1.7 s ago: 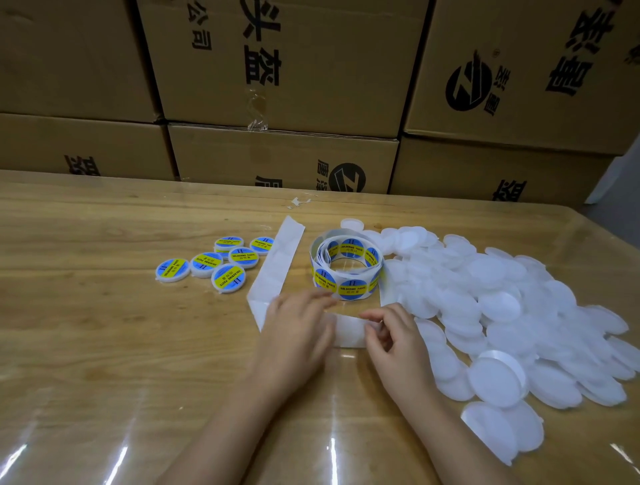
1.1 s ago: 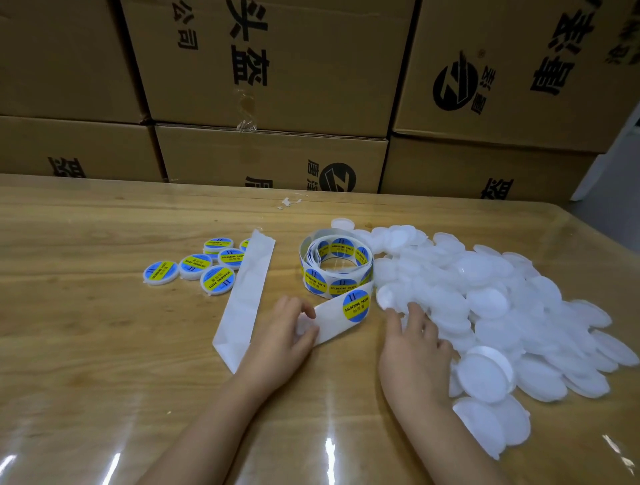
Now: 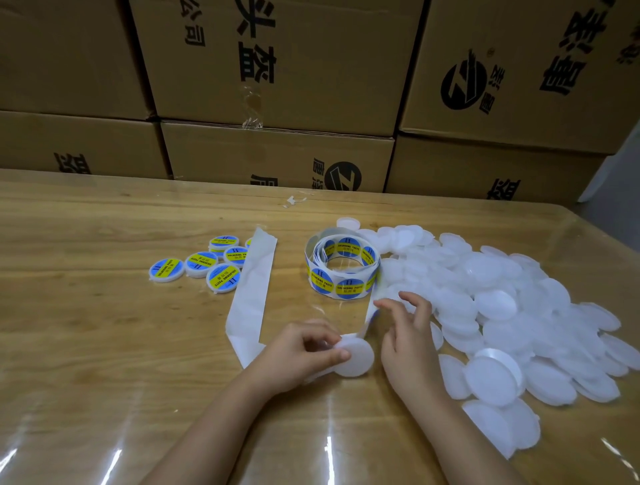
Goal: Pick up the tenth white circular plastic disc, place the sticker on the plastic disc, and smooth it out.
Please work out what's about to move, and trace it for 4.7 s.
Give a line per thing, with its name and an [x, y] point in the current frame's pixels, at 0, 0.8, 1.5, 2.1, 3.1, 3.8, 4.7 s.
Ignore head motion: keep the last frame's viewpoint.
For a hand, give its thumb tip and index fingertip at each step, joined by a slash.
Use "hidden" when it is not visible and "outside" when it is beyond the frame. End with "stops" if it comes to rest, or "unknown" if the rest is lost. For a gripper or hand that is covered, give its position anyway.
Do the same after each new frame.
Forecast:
white circular plastic disc: [353, 356] [321, 346] [345, 337] [306, 334] [317, 322] [318, 328] [320, 329]
round blue and yellow sticker: hidden [366, 334] [349, 336] [333, 338] [324, 364] [317, 373] [319, 372]
left hand: [350, 354]/[344, 356] [325, 337]/[312, 344] [349, 339]/[335, 347] [312, 318]/[291, 335] [319, 305]/[320, 315] [330, 319]/[317, 342] [323, 314]/[315, 331]
right hand: [396, 334]/[375, 306] [394, 339]/[373, 304] [378, 330]/[370, 293] [362, 331]/[362, 336] [336, 353]/[329, 342] [335, 347]/[322, 350] [328, 357]/[321, 357]

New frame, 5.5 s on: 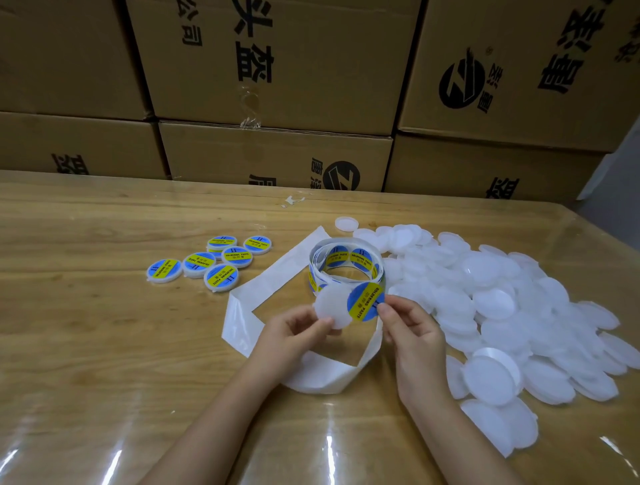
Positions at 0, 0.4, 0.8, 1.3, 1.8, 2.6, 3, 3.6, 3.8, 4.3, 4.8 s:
white circular plastic disc: [335, 306] [342, 311] [344, 315] [344, 316] [345, 318] [344, 319] [343, 315] [334, 326] [328, 335] [340, 310] [342, 328]
round blue and yellow sticker: [365, 301] [352, 313] [349, 316] [347, 318] [348, 320] [346, 320] [343, 315] [334, 326] [328, 335] [340, 310] [342, 328]
left hand: [330, 321]/[335, 328] [337, 329]/[343, 332] [338, 330]/[345, 332] [339, 330]/[343, 334] [344, 334]/[344, 341] [339, 332]/[341, 339] [328, 321]/[340, 320] [319, 307]/[342, 304] [319, 306]/[344, 313] [328, 319]/[337, 297] [329, 317]/[347, 301]
right hand: [379, 305]/[378, 298] [367, 312]/[366, 308] [362, 313]/[363, 310] [361, 317]/[361, 314] [359, 320]/[359, 316] [345, 326]/[357, 307] [347, 330]/[354, 305] [348, 331]/[351, 322] [342, 334]/[341, 323] [355, 319]/[357, 318] [350, 324]/[353, 332]

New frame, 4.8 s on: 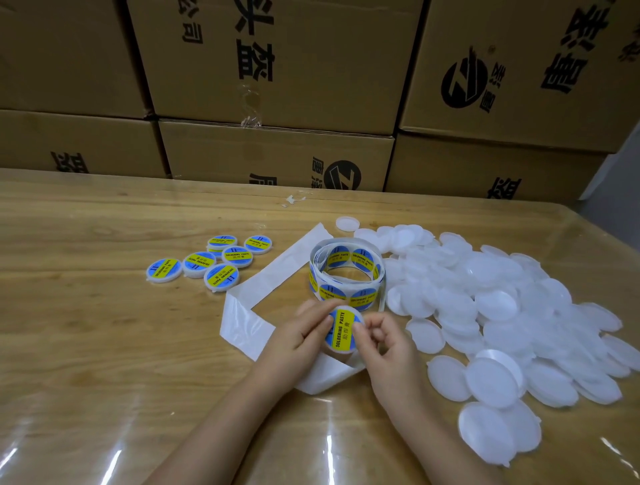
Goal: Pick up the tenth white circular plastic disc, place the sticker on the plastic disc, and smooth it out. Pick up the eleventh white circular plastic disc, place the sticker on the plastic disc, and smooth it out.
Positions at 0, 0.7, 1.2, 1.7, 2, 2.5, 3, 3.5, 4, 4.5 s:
white circular plastic disc: [343, 329] [350, 316] [349, 312] [345, 319] [348, 324] [337, 326] [344, 326] [348, 325] [251, 272] [179, 280]
round blue and yellow sticker: [343, 329] [350, 316] [349, 312] [345, 319] [348, 324] [337, 326] [344, 326] [348, 325] [251, 272] [178, 279]
left hand: [330, 318]/[348, 302] [340, 325]/[344, 313] [336, 315]/[341, 320] [347, 331]/[346, 286] [348, 336]/[350, 291] [326, 310]/[342, 308] [341, 323]/[347, 289] [348, 332]/[350, 291] [268, 289]/[244, 259] [193, 308]/[183, 292]
right hand: [351, 325]/[354, 333] [341, 331]/[351, 295] [359, 318]/[350, 313] [357, 318]/[351, 330] [361, 319]/[355, 331] [333, 339]/[335, 308] [352, 324]/[346, 320] [366, 314]/[357, 327] [360, 319]/[347, 315] [360, 320]/[347, 321]

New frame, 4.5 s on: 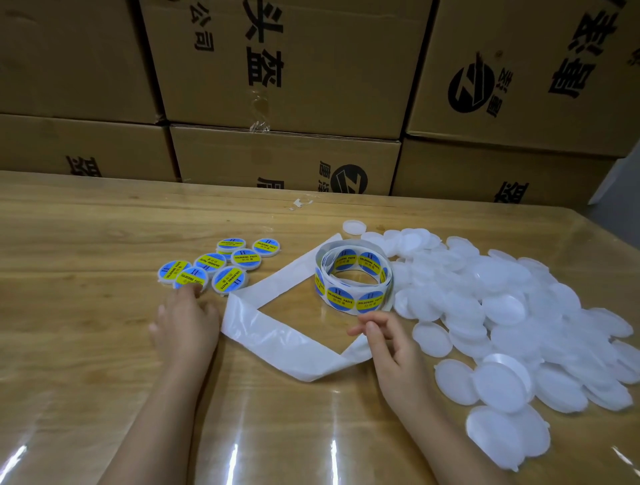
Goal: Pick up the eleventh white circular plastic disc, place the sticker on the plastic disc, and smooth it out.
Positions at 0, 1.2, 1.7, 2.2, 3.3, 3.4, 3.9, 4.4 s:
white circular plastic disc: [190, 281] [207, 278] stops
white circular plastic disc: [432, 339] hidden [363, 321] [375, 354] [363, 334] [358, 331] [329, 306] [319, 304]
round blue and yellow sticker: [190, 280] [207, 277] stops
round blue and yellow sticker: hidden hidden [345, 321] hidden hidden hidden [334, 341] [329, 352]
sticker roll with trailing white backing strip: [353, 277] [353, 277] [354, 276] [355, 278] [356, 278] [357, 278] [357, 287] [355, 290]
left hand: [203, 309]/[194, 293] [348, 343]/[364, 319] [344, 333]/[352, 301] [369, 357]/[360, 353] [352, 332]/[339, 337] [348, 328]/[332, 334] [316, 305]/[310, 316] [313, 307]/[308, 313]
right hand: [368, 323]/[355, 323] [409, 341]/[398, 312] [375, 329]/[369, 324] [388, 319]/[379, 309] [390, 330]/[382, 319] [387, 325]/[381, 325] [371, 324]/[371, 334] [387, 316]/[384, 321]

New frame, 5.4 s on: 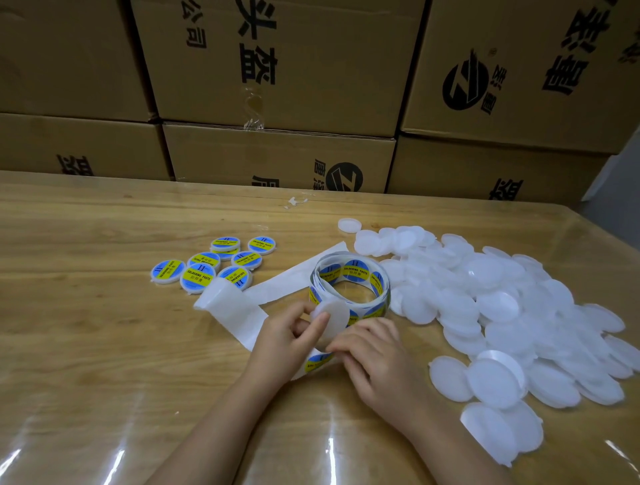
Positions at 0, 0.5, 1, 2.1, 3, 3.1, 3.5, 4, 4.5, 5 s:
white circular plastic disc: [330, 321] [339, 323] [330, 315] [345, 310] [347, 311] stops
round blue and yellow sticker: [317, 361] [314, 375] [356, 323] [352, 311] [350, 314] [350, 314] [349, 315] [354, 319] [351, 319] [346, 317]
left hand: [326, 315]/[321, 321] [334, 324]/[327, 336] [319, 312]/[313, 326] [331, 313]/[344, 316] [335, 314]/[346, 318] [337, 314]/[346, 319] [337, 317]/[345, 320] [341, 327]/[346, 328] [337, 322]/[343, 331] [329, 311]/[343, 322]
right hand: [341, 346]/[328, 347] [324, 361]/[317, 361] [359, 327]/[355, 324] [365, 316]/[367, 312] [361, 318]/[365, 315] [361, 319]/[364, 315] [361, 318]/[364, 316] [360, 323]/[367, 319] [353, 321]/[369, 313] [355, 326]/[360, 305]

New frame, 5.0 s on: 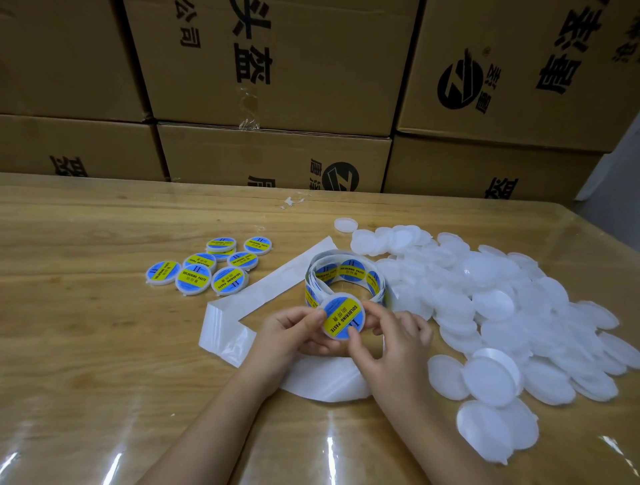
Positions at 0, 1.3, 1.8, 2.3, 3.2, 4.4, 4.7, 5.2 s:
white circular plastic disc: [342, 316] [345, 328] [344, 319] [341, 322] [336, 339] [331, 328] [331, 332] [343, 347]
round blue and yellow sticker: [342, 317] [345, 328] [344, 319] [341, 322] [336, 339] [331, 328] [331, 332] [343, 349]
left hand: [325, 311]/[339, 322] [331, 313]/[340, 330] [336, 325]/[344, 318] [333, 314]/[342, 309] [329, 315]/[332, 332] [321, 310]/[333, 301] [322, 307]/[336, 305] [342, 317]/[347, 315]
right hand: [351, 326]/[356, 305] [328, 337]/[346, 306] [357, 324]/[351, 303] [344, 332]/[349, 303] [347, 324]/[348, 326] [328, 347]/[336, 312] [337, 340]/[338, 318] [351, 330]/[352, 326]

